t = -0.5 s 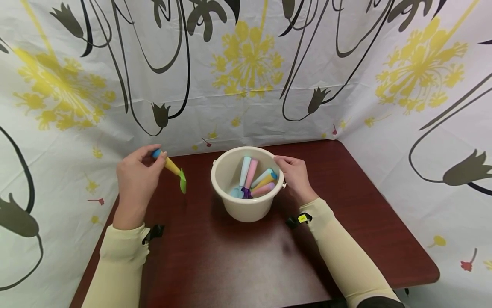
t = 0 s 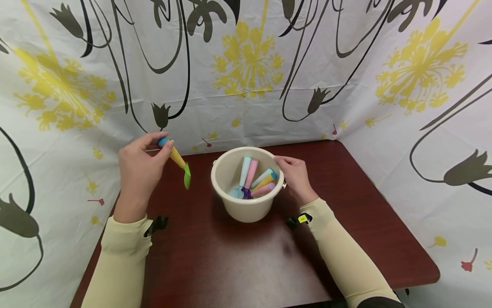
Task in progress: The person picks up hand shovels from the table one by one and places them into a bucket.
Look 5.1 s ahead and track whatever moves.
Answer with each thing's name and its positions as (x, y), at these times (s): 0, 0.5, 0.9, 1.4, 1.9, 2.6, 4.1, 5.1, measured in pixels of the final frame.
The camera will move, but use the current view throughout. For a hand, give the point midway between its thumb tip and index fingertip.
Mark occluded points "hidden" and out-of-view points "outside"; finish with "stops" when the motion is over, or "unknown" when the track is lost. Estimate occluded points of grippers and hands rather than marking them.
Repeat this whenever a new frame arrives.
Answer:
green toy shovel with yellow and blue handle: (178, 159) (183, 150) (191, 145) (206, 139) (224, 145) (234, 168) (244, 188) (249, 189)
left hand: (174, 138) (179, 126) (189, 121) (208, 115) (230, 126) (248, 154) (260, 186) (263, 195)

